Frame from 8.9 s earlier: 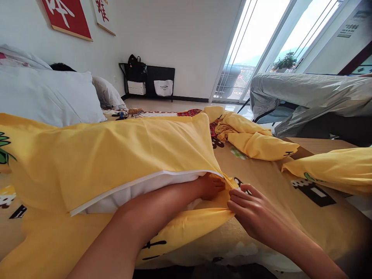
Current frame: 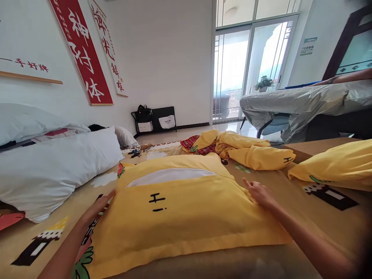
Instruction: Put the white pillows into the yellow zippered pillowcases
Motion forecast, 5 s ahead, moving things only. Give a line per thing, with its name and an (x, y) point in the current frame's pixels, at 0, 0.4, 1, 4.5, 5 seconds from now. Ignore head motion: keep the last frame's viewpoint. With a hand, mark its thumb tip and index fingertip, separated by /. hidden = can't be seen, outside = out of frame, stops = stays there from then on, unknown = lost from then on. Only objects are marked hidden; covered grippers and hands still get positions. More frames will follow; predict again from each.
yellow zippered pillowcase: (177, 209) (179, 202) (189, 212) (185, 209) (183, 190)
white pillow: (173, 178) (174, 172) (184, 184) (183, 190) (181, 156)
left hand: (108, 197)/(106, 202) (118, 179)/(118, 189) (125, 190)/(124, 193) (161, 189)/(163, 188) (140, 150)/(138, 155)

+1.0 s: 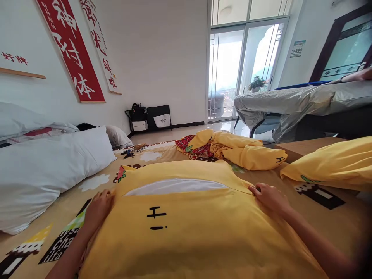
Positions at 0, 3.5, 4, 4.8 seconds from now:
yellow zippered pillowcase: (183, 217) (179, 213) (176, 196) (179, 211)
white pillow: (177, 187) (177, 188) (174, 157) (175, 183)
left hand: (114, 196)/(113, 198) (154, 192)/(156, 191) (129, 153)/(128, 159) (136, 186)/(134, 190)
right hand: (248, 186)/(250, 191) (199, 189)/(198, 194) (213, 151)/(215, 156) (221, 173)/(216, 166)

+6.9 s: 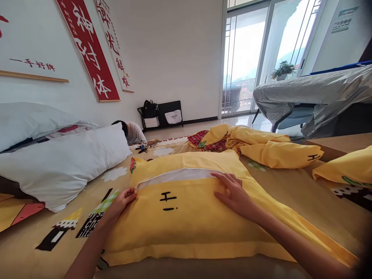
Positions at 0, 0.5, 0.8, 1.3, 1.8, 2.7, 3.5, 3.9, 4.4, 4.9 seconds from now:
yellow zippered pillowcase: (189, 203) (190, 209) (189, 208) (193, 202) (189, 201) (195, 202) (196, 204) stops
white pillow: (177, 176) (192, 178) stops
left hand: (140, 194)/(136, 195) (134, 195)/(131, 193) (136, 193)/(132, 194) (206, 214)/(212, 208) (227, 198)/(223, 201) (239, 189)/(240, 189) (235, 188)/(233, 187) (235, 189)/(232, 188) (235, 191)/(231, 188) (234, 183)/(231, 185)
right hand: (217, 189)/(211, 175) (214, 211)/(211, 213) (216, 213)/(215, 215) (236, 197)/(232, 200) (244, 196)/(241, 197) (242, 194)/(243, 200) (241, 196)/(242, 202) (241, 197)/(243, 203) (241, 198)/(243, 204) (240, 186)/(235, 183)

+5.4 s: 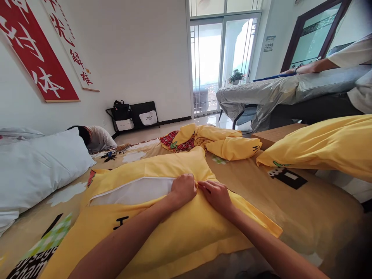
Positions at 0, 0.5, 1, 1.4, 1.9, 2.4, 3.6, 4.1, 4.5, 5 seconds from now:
yellow zippered pillowcase: (160, 211) (164, 210) (165, 208) (164, 209) (165, 208) (167, 206) (159, 208) (159, 206) (162, 205) (162, 205)
left hand: (194, 183)/(192, 184) (199, 170)/(195, 172) (186, 175)/(187, 181) (180, 182)/(181, 188) (177, 178)/(178, 183) (179, 178)/(181, 182) (141, 192)/(139, 200) (141, 190)/(141, 198) (138, 190)/(137, 199) (126, 193)/(125, 200)
right hand: (200, 184)/(197, 186) (205, 176)/(201, 177) (205, 182)/(201, 181) (194, 185)/(189, 178) (188, 191)/(189, 197) (186, 181)/(183, 182) (175, 195)/(167, 188) (152, 212)/(143, 203) (154, 217)/(143, 205) (155, 217)/(143, 203)

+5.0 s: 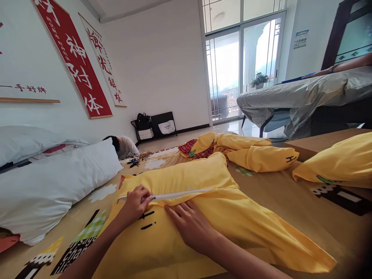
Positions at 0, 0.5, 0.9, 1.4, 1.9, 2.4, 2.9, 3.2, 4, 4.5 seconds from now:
left hand: (151, 196)/(150, 202) (138, 197)/(134, 204) (133, 198)/(132, 206) (130, 209)/(129, 218) (109, 219)/(110, 223) (107, 220)/(105, 229) (109, 215)/(109, 224) (115, 215)/(114, 222) (114, 215)/(114, 222) (110, 217)/(111, 223)
right hand: (177, 222)/(165, 207) (178, 220)/(166, 207) (143, 208)/(142, 204) (145, 223)/(141, 222) (140, 229)/(139, 232) (144, 230)/(140, 236) (120, 225)/(117, 223) (123, 227)/(122, 227) (121, 235)/(118, 226) (125, 228)/(122, 225)

